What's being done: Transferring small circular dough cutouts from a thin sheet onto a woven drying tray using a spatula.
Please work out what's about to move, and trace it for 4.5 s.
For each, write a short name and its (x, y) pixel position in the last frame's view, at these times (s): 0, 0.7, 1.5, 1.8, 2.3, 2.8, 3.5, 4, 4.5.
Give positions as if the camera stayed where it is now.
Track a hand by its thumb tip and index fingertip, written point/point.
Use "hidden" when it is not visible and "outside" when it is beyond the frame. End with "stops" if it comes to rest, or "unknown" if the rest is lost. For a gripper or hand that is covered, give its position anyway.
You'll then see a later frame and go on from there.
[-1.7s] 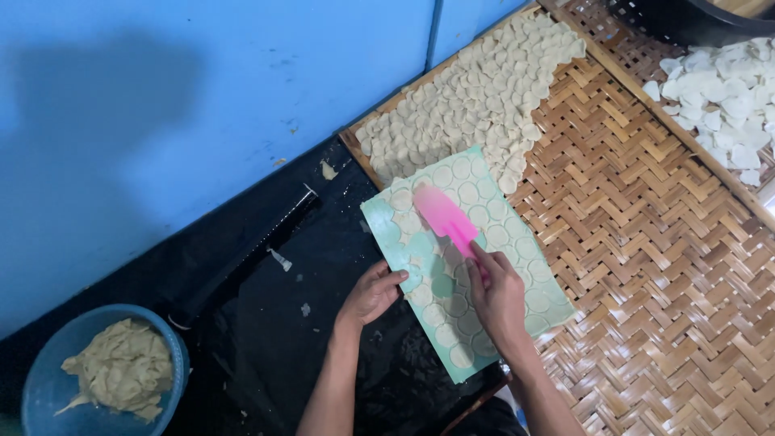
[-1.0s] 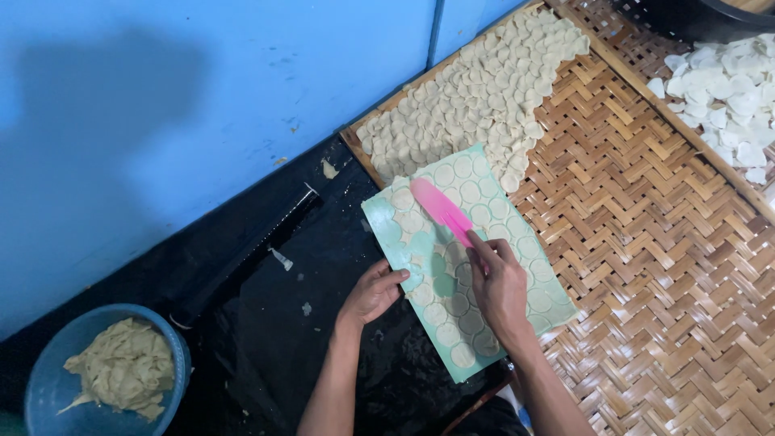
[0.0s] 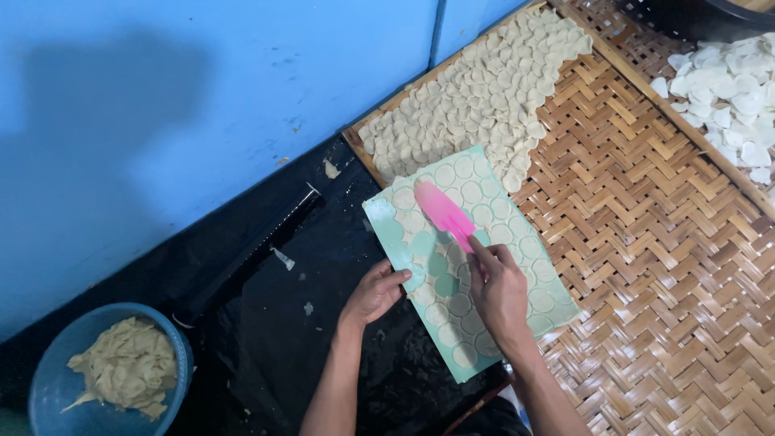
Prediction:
pink spatula: (444, 214) (437, 215) (558, 157) (566, 140) (583, 137) (472, 214) (472, 226) (470, 221) (461, 227)
round dough cutout: (404, 199) (405, 199) (538, 132) (544, 115) (544, 122) stops
right hand: (473, 260)/(470, 237) (464, 254)/(463, 239) (567, 202)/(570, 191) (574, 174)/(576, 166) (590, 185)/(596, 160) (495, 258)/(496, 240) (495, 268)/(497, 250) (493, 261)/(495, 244) (492, 266)/(490, 252)

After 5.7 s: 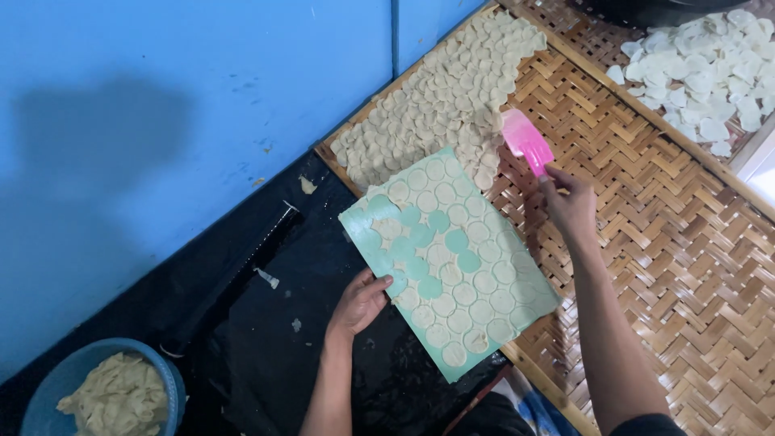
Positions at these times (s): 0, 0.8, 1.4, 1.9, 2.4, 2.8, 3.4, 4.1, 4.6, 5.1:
pink spatula: (527, 140) (535, 117) (434, 230) (435, 239) (418, 251) (419, 253) (415, 250) (409, 234) (405, 274) (436, 243)
right hand: (542, 180)/(545, 167) (553, 150)/(555, 132) (468, 267)/(466, 249) (470, 277)/(465, 258) (454, 287)/(449, 268) (462, 286)/(455, 268) (456, 280)/(449, 263) (442, 272)/(439, 251) (452, 300)/(436, 280) (467, 283)/(464, 264)

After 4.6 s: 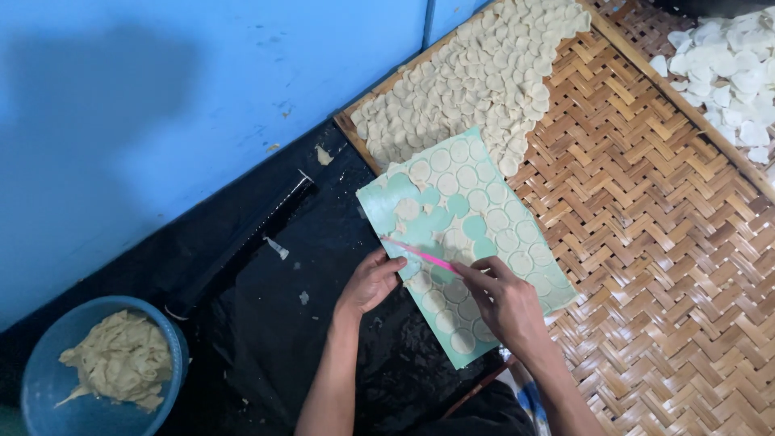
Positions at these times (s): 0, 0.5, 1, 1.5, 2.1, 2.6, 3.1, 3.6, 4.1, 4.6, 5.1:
pink spatula: (424, 256) (457, 227) (477, 222) (454, 224) (438, 225) (451, 223) (443, 238) (475, 208) (575, 100) (586, 93) (439, 255)
round dough cutout: (408, 208) (408, 208) (408, 208) (408, 208) (405, 212) (420, 204) (408, 226) (444, 188) (549, 77) stops
right hand: (470, 285)/(455, 264) (486, 270)/(484, 251) (503, 267)/(500, 245) (481, 268)/(482, 247) (471, 264)/(467, 252) (491, 260)/(481, 249) (474, 269)/(472, 258) (497, 253)/(493, 242) (585, 135)/(594, 129) (588, 138)/(600, 116) (481, 286)/(477, 267)

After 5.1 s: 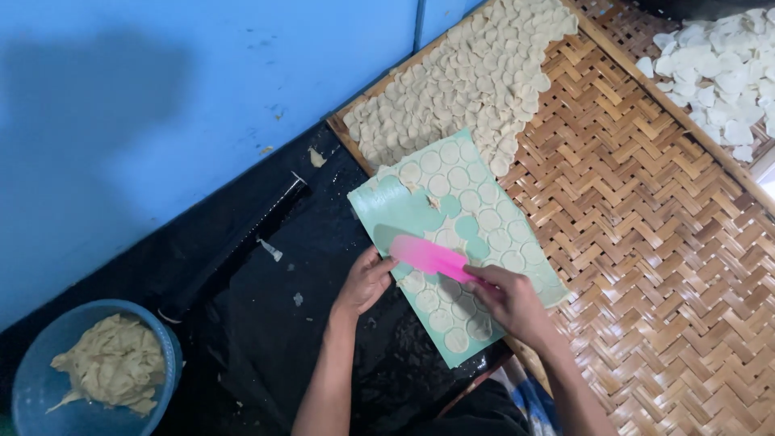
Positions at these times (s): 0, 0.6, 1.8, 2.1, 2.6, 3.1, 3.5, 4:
pink spatula: (430, 257) (428, 251) (428, 232) (434, 200) (422, 208) (412, 214) (451, 195) (448, 187)
right hand: (472, 287)/(468, 268) (463, 279)/(463, 263) (477, 266)/(463, 243) (466, 242)/(463, 220) (459, 246)/(451, 225) (456, 246)/(446, 225) (476, 236)/(477, 216) (472, 225)/(473, 210)

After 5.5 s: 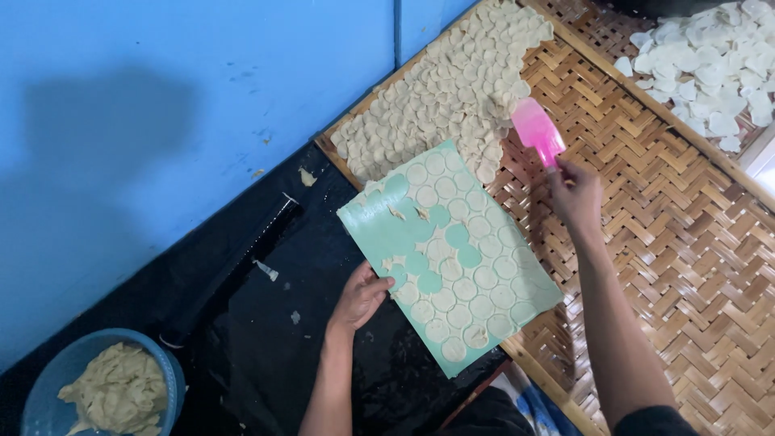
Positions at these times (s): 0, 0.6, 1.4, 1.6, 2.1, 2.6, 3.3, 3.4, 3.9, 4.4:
pink spatula: (538, 131) (545, 91) (548, 91) (556, 87) (463, 188) (455, 192) (451, 193) (464, 181) (554, 81) (555, 76)
round dough cutout: (506, 107) (516, 72) (519, 77) (519, 77) hidden hidden hidden hidden hidden hidden
round dough cutout: (417, 174) (417, 174) (417, 174) (417, 174) (417, 174) (417, 174) (415, 176) (431, 162) (530, 64) (523, 62)
right hand: (552, 168)/(557, 158) (557, 117)/(560, 117) (567, 122)/(566, 108) (573, 124)/(574, 106) (488, 226)/(490, 211) (482, 227)/(482, 210) (480, 229)/(475, 217) (491, 219)/(487, 210) (565, 117)/(569, 108) (572, 103)/(573, 93)

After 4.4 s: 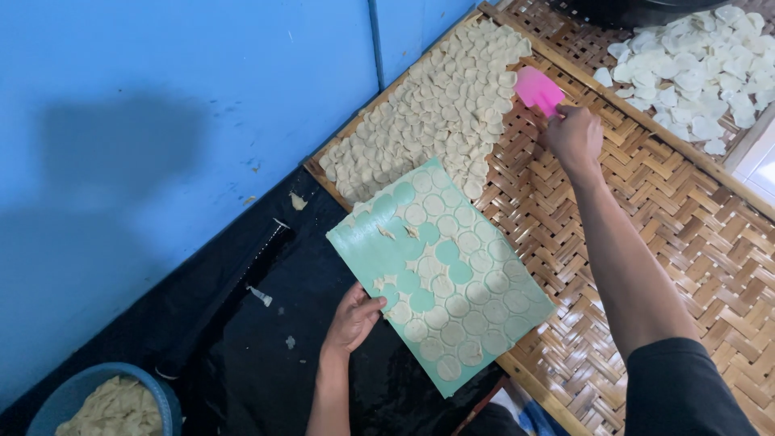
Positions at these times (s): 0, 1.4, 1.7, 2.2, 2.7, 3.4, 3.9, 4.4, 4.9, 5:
pink spatula: (539, 91) (462, 201) (459, 200) (457, 200) (455, 200) (538, 78) (540, 83) (526, 106) (480, 215) (480, 216)
round dough cutout: (423, 182) (423, 182) (423, 182) (423, 182) (425, 182) (513, 62) (511, 72) hidden hidden hidden
right hand: (558, 116)/(558, 107) (483, 239)/(486, 221) (482, 239)/(482, 219) (482, 234)/(484, 220) (482, 238)/(477, 227) (550, 111)/(552, 105) (553, 108)/(557, 100) (546, 146)/(547, 130) (505, 250)/(505, 232) (505, 250)/(506, 232)

